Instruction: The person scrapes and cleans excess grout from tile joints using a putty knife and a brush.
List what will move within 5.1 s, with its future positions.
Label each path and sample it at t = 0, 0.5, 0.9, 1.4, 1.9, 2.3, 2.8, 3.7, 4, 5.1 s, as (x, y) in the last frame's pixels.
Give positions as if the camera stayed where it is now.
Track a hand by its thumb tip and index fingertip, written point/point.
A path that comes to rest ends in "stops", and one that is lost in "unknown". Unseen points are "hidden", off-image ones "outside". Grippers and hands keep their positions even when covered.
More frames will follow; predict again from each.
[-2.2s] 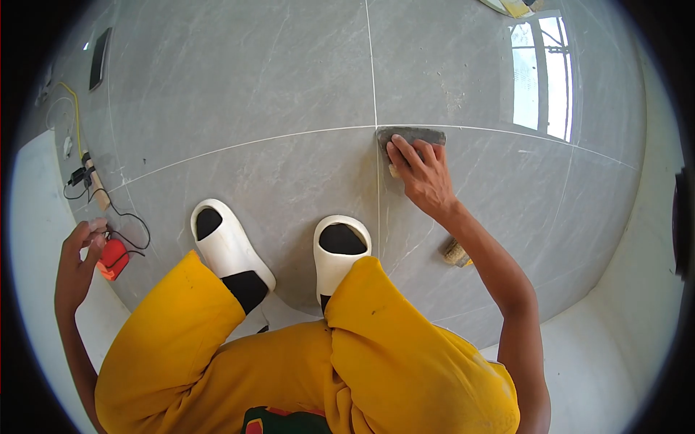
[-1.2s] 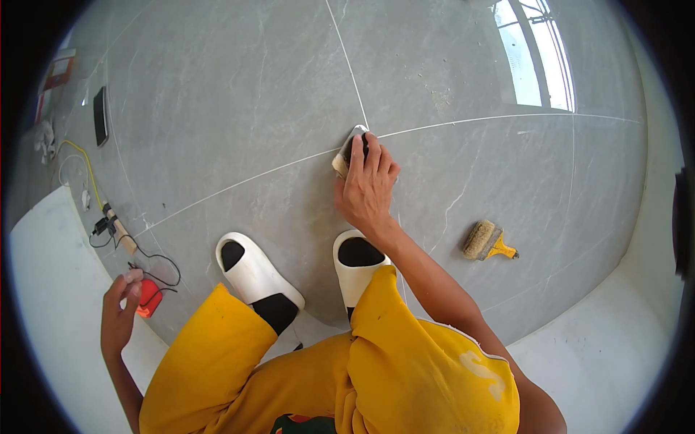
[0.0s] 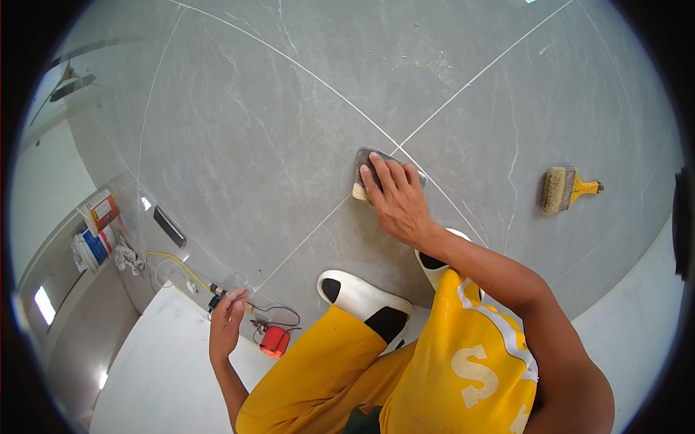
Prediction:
wide putty knife with wooden handle: (376, 173) (373, 160) (375, 161) (331, 138) (286, 201) (333, 145) (208, 64) (287, 79) (270, 94) (190, 292)
yellow-handled paintbrush: (571, 189) (571, 189) (571, 189) (571, 189) (571, 189) (569, 182) (563, 186) (552, 182) (544, 188) (297, 244)
left hand: (241, 301)/(243, 290) (240, 295)/(241, 284) (238, 302)/(241, 290) (286, 308)/(278, 277) (272, 197)/(272, 199) (329, 127)/(306, 122) (210, 46)/(196, 58) (301, 70)/(282, 71) (284, 75)/(269, 82) (179, 286)/(178, 287)
right hand: (379, 192)/(370, 164) (379, 188)/(378, 148) (379, 189)/(380, 150) (352, 170)/(343, 124) (550, 175)/(564, 164) (568, 181)/(583, 190) (560, 184)/(570, 186) (541, 183)/(549, 177) (524, 195)/(531, 175) (296, 259)/(280, 241)

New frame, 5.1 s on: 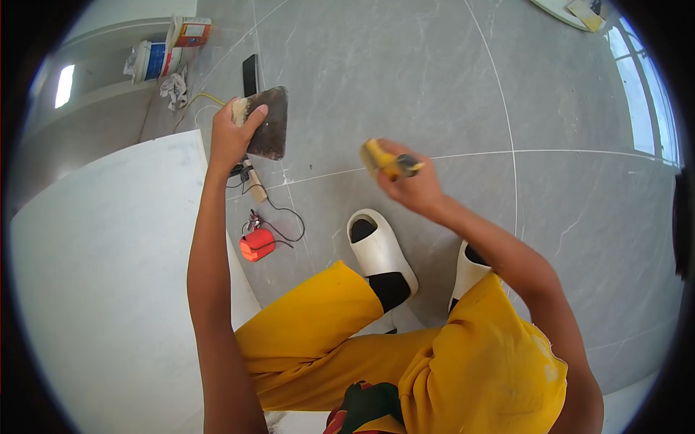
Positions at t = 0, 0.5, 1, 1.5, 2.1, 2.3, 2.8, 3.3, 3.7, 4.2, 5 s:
wide putty knife with wooden handle: (264, 122) (225, 181) (243, 195) (269, 191) (275, 185) (264, 183) (288, 222) (291, 159) (283, 160) (285, 172) (286, 194)
yellow-handled paintbrush: (388, 162) (459, 108) (326, 135) (402, 103) (405, 103) (405, 103) (408, 204) (385, 211) stops
thin black charging cable: (295, 214) (295, 214) (295, 214) (295, 214) (295, 214) (295, 214) (295, 214) (295, 214) (274, 227) stops
left hand: (264, 106)/(255, 110) (222, 170)/(216, 175) (239, 187)/(240, 190) (265, 185)/(261, 191) (274, 175)/(268, 179) (260, 175)/(257, 178) (276, 221)/(282, 218) (301, 197)/(288, 187) (288, 225)/(275, 217) stops
right hand: (386, 169)/(386, 145) (436, 117)/(442, 84) (320, 148)/(310, 126) (395, 114)/(391, 91) (395, 115)/(390, 91) (396, 115)/(393, 94) (383, 218)/(389, 167) (288, 159)/(291, 150) (284, 160)/(273, 144) (285, 171)/(275, 156) (292, 195)/(281, 193)

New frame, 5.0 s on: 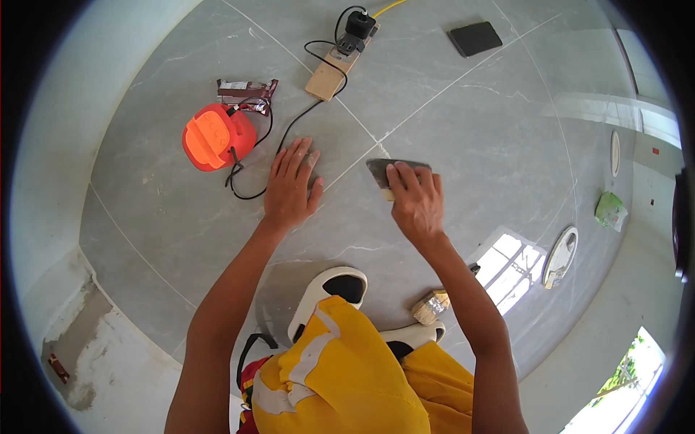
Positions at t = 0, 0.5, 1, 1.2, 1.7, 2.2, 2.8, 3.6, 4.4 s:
wide putty knife with wooden handle: (394, 175) (404, 146) (408, 145) (401, 137) (398, 136) (375, 158) (362, 154) (398, 136) (401, 138)
right hand: (398, 187)/(391, 166) (408, 159)/(392, 142) (415, 157)/(397, 142) (412, 153)/(395, 139) (407, 149)/(391, 136) (374, 174)/(375, 151) (363, 171)/(369, 149) (396, 130)/(409, 126) (399, 132)/(410, 124)

